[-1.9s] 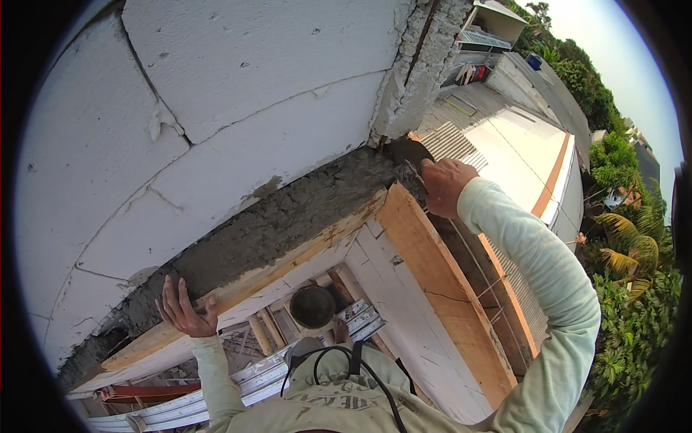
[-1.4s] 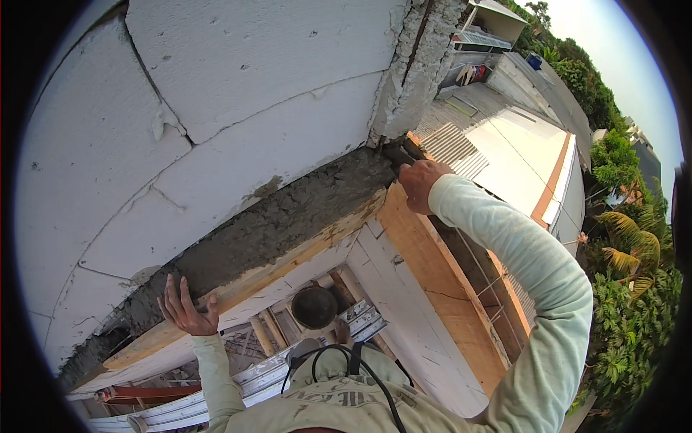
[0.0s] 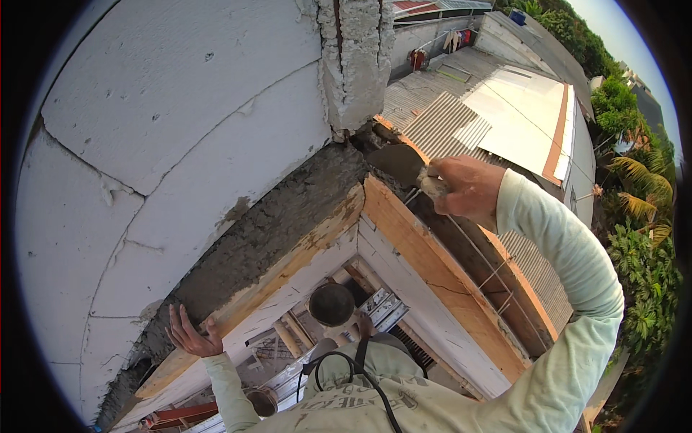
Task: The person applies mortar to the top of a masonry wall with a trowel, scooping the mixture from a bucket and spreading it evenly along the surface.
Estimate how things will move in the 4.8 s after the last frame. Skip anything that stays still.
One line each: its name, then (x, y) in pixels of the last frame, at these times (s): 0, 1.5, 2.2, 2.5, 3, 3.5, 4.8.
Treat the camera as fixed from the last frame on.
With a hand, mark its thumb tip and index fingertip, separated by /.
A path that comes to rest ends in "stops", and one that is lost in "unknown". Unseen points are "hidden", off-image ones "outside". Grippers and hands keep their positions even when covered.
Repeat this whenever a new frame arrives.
wooden-handled mortar trowel: (415, 173) (370, 141) (373, 149) (426, 159) (423, 154) (410, 178) (407, 176)
right hand: (443, 202)/(443, 182) (409, 156)/(408, 150) (410, 156)/(408, 148) (477, 171)/(461, 157) (476, 171)/(455, 150) (448, 208)/(439, 180) (430, 211)/(435, 204)

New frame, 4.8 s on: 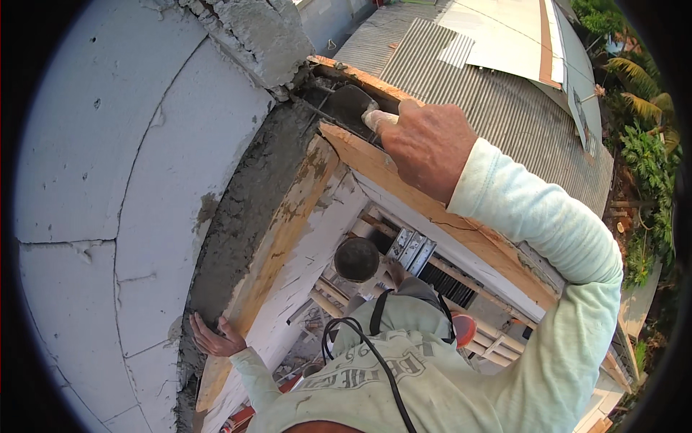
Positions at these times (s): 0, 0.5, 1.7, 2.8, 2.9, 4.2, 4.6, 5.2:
wooden-handled mortar trowel: (363, 111) (400, 109) (372, 263) (362, 261) (362, 260) (367, 275) (372, 292) (434, 284)
left hand: (219, 315)/(195, 311) (223, 319)/(199, 315) (330, 294)/(321, 290) (340, 273)/(333, 264) (340, 273)/(333, 264) (324, 310)/(316, 302) (301, 330)/(289, 310) (241, 321)/(262, 306)
right hand: (403, 144)/(407, 134) (484, 155)/(451, 105) (376, 272)/(379, 269) (370, 266)/(369, 264) (370, 266)/(369, 264) (384, 288)/(382, 278) (382, 325)/(381, 311) (408, 331)/(425, 290)

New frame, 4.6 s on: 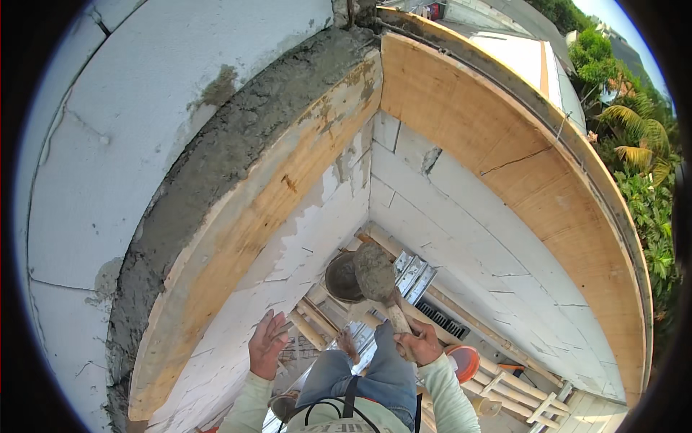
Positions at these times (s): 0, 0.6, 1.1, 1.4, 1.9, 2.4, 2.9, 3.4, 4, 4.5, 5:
wooden-handled mortar trowel: (385, 292) (553, 144) (430, 34) (449, 30) (406, 24) (411, 16) (405, 4) outside outside (400, 3) (392, 12)
left hand: (285, 335)/(271, 308) (202, 299)/(236, 289) (201, 303)/(233, 298) (201, 306)/(232, 299) (201, 310)/(229, 305) (203, 311)/(229, 305) (197, 311)/(224, 307) (196, 314)/(222, 309) (198, 317)/(222, 312) (198, 311)/(224, 306) (201, 313)/(227, 308)
right hand: (397, 335)/(394, 319) (533, 234)/(528, 186) (426, 91)/(464, 58) (447, 99)/(473, 61) (440, 38)/(447, 30) (447, 25)/(456, 27) (444, 15)/(440, 11) (440, 8)/(435, 0) (459, 3)/(461, 6) (432, 8)/(442, 13) (426, 20)/(433, 17)

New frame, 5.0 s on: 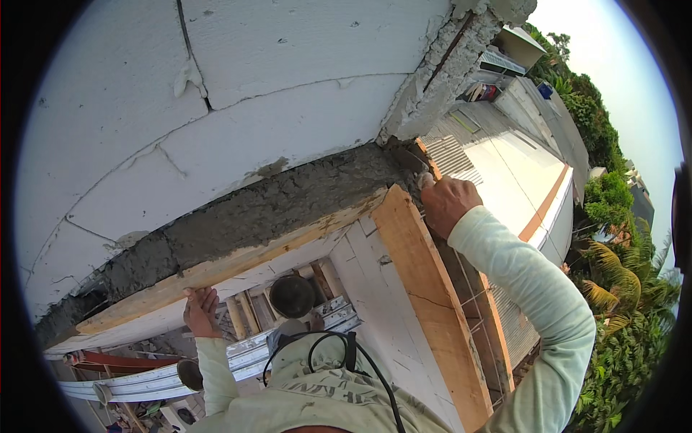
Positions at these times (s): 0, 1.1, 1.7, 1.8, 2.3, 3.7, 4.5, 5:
wooden-handled mortar trowel: (417, 170) (422, 161) (404, 164) (403, 171) (402, 149) (377, 169) stops
right hand: (433, 192)/(442, 188) (448, 175)/(450, 174) (432, 189)/(434, 180) (422, 194)/(427, 185) (426, 170)/(424, 160) (395, 191)/(401, 187) (391, 201)/(397, 196) (392, 200)/(396, 190)

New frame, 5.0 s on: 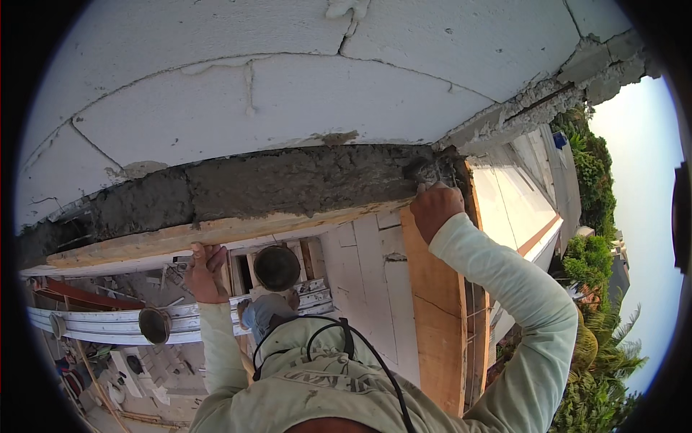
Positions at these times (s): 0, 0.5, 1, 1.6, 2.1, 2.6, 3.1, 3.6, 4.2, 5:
wooden-handled mortar trowel: (423, 176) (491, 194) (483, 202) (479, 208) (489, 273) (483, 304) (469, 309) (345, 309) (303, 299) (278, 277)
left hand: (195, 240)/(209, 243) (184, 239)/(199, 240) (178, 239)/(185, 237) (178, 239)/(181, 236) (162, 230)/(170, 241) (156, 226)/(161, 244) (162, 231)/(172, 246) (170, 239)/(183, 246) (198, 283)/(199, 288) (222, 335)/(214, 317)
right hand: (432, 204)/(437, 197) (504, 229)/(505, 213) (490, 236)/(492, 229) (480, 238)/(479, 231) (488, 315)/(492, 290) (479, 338)/(495, 310) (469, 350)/(474, 329) (347, 347)/(349, 330) (301, 309)/(306, 310) (284, 285)/(284, 284)

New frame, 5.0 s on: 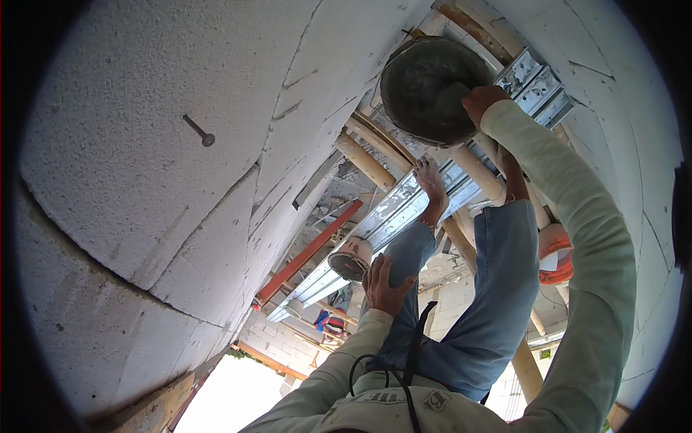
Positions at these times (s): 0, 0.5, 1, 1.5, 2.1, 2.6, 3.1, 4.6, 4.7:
wooden-handled mortar trowel: (456, 99) (458, 113) (474, 132) (502, 155) hidden hidden hidden hidden hidden
left hand: (413, 276)/(390, 254) (417, 272)/(394, 251) (418, 258)/(396, 237) (416, 250)/(395, 231) unknown
right hand: (477, 109)/(476, 106) (487, 123)/(483, 110) (510, 163)/(506, 135) (531, 211)/(535, 168) unknown

